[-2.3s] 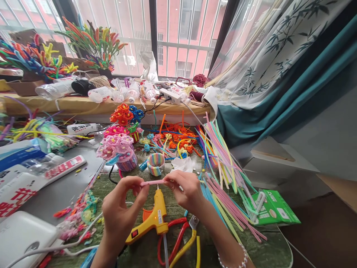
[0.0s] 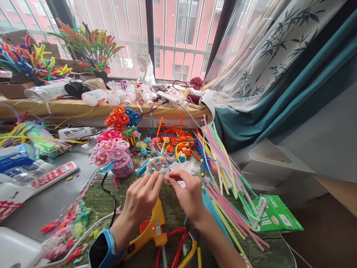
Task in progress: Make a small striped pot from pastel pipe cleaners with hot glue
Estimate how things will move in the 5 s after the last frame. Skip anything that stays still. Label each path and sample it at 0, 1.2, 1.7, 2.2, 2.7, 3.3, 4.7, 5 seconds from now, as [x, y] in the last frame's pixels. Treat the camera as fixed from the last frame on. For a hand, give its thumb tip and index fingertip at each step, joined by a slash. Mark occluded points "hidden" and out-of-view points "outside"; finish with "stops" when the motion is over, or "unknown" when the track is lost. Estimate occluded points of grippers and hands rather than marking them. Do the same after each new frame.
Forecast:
folded pink pipe cleaner: [166, 177] [166, 178] [167, 197] [167, 204] [166, 200] [164, 196] [159, 193] [159, 194]
small pastel striped pot: [157, 168] [157, 170] [163, 196] [162, 201] [161, 199] [160, 196] [157, 194] [157, 193]
left hand: [159, 181]/[164, 179] [159, 183]/[164, 179] [162, 182]/[164, 186] [164, 184]/[165, 190] [165, 183]/[164, 191] [163, 181]/[161, 188] [159, 179]/[158, 184] [159, 179]/[159, 183]
right hand: [168, 176]/[166, 178] [165, 177]/[167, 180] [166, 179]/[165, 178] [160, 196]/[168, 187] [164, 197]/[168, 186] [159, 204]/[164, 183] [157, 212]/[155, 179] [159, 211]/[156, 176]

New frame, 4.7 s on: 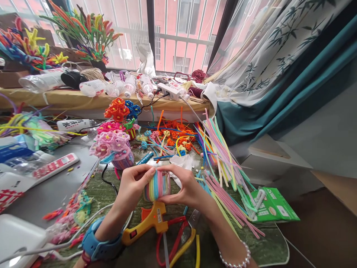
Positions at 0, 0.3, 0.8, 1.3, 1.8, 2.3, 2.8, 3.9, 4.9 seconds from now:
folded pink pipe cleaner: [160, 184] [160, 185] [164, 192] [161, 185] [162, 186] [163, 187] [161, 186] [159, 183] [159, 184]
right hand: [158, 202]/[155, 171] [159, 200]/[157, 168] [159, 182]/[165, 177] [157, 209]/[162, 175] [157, 199]/[165, 177] [168, 167]/[168, 171] [166, 170]/[169, 166] [158, 201]/[155, 168] [156, 204]/[155, 170]

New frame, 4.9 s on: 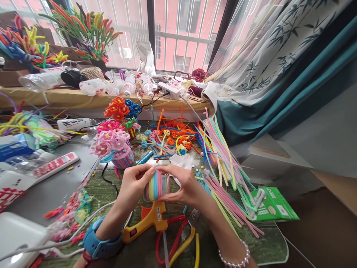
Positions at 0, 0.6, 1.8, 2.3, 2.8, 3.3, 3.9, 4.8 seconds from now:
folded pink pipe cleaner: [159, 183] [161, 184] [164, 189] [160, 184] [162, 188] [157, 174] hidden hidden
small pastel striped pot: [157, 184] [158, 184] [159, 188] [158, 184] [159, 187] [157, 173] [147, 162] [148, 160]
left hand: [159, 171]/[158, 175] [161, 171]/[159, 176] [161, 172]/[160, 180] [159, 170]/[159, 176] [161, 173]/[160, 180] [152, 164]/[154, 166] [141, 163]/[150, 162] [152, 204]/[160, 203]
right hand: [156, 203]/[155, 169] [159, 198]/[155, 171] [160, 178]/[160, 172] [162, 178]/[161, 169] [164, 174]/[160, 175] [165, 168]/[162, 156] [192, 160]/[190, 170] [215, 206]/[212, 210]

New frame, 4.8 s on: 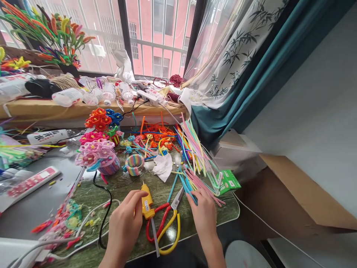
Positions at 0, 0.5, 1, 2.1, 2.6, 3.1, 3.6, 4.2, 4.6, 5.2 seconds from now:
pale yellow pipe cleaner: hidden hidden hidden [157, 184] [137, 187] [144, 189] [147, 189] [150, 185] stops
left hand: [140, 198]/[148, 197] [155, 196]/[161, 196] [158, 195]/[165, 196] [148, 182]/[150, 187] [129, 188]/[139, 188] [140, 195]/[141, 214] [144, 198]/[140, 219] [148, 196]/[145, 186] [145, 197]/[147, 185] [142, 196]/[145, 188]
right hand: [191, 192]/[190, 196] [201, 194]/[199, 200] [200, 192]/[199, 199] [164, 186]/[166, 183] [152, 182]/[153, 183] [148, 182]/[146, 188] [144, 188]/[142, 190] [153, 176]/[152, 182] [150, 177]/[151, 187] [156, 176]/[155, 181]

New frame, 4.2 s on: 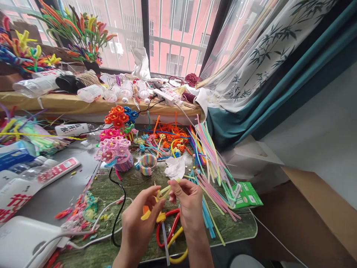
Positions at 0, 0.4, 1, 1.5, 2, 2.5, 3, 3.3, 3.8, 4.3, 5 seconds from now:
pale yellow pipe cleaner: [166, 189] [166, 189] [167, 189] [167, 189] [167, 189] [167, 185] [164, 188] [164, 189] [163, 190] [162, 189] [160, 193]
left hand: [163, 200]/[160, 189] [160, 201]/[164, 190] [157, 200]/[161, 192] [158, 201]/[162, 194] [153, 202]/[160, 195] [158, 193]/[160, 196] [158, 195]/[156, 189] [156, 194]/[154, 191] [150, 194]/[152, 193] [152, 192]/[153, 192] [160, 197]/[160, 198]
right hand: [170, 181]/[168, 186] [167, 182]/[167, 192] [173, 181]/[171, 186] [174, 180]/[171, 185] [173, 180]/[171, 184] [173, 180]/[172, 184] [173, 184]/[171, 186] [173, 185]/[171, 187] [171, 185]/[170, 187] [173, 185]/[171, 187] [157, 197]/[158, 201]

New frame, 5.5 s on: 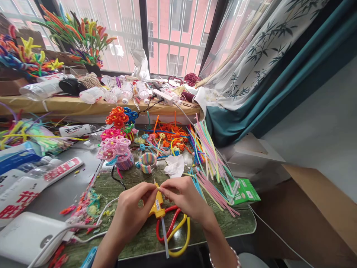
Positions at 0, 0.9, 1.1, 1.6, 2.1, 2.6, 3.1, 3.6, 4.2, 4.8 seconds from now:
pale yellow pipe cleaner: [158, 188] [159, 191] [160, 191] [160, 191] [162, 185] [164, 191] [164, 191] [162, 188] [168, 178] [158, 175]
yellow hot glue gun: [157, 207] [157, 207] [157, 207] [157, 207] [157, 207] [157, 207] [157, 207] [157, 207] [153, 205] [140, 202]
left hand: [158, 192]/[158, 195] [160, 190]/[158, 194] [161, 192]/[159, 195] [162, 193]/[160, 194] [158, 190]/[158, 186] [155, 193]/[156, 190] [155, 193]/[156, 191] [153, 195]/[151, 185] [142, 217]/[149, 203] [144, 211]/[146, 208]
right hand: [159, 188]/[155, 195] [160, 193]/[155, 195] [161, 194]/[155, 196] [161, 194]/[153, 197] [163, 188]/[160, 188] [167, 194]/[166, 189] [171, 194]/[169, 191] [175, 193]/[171, 192] [179, 183]/[174, 181] [168, 180]/[165, 179]

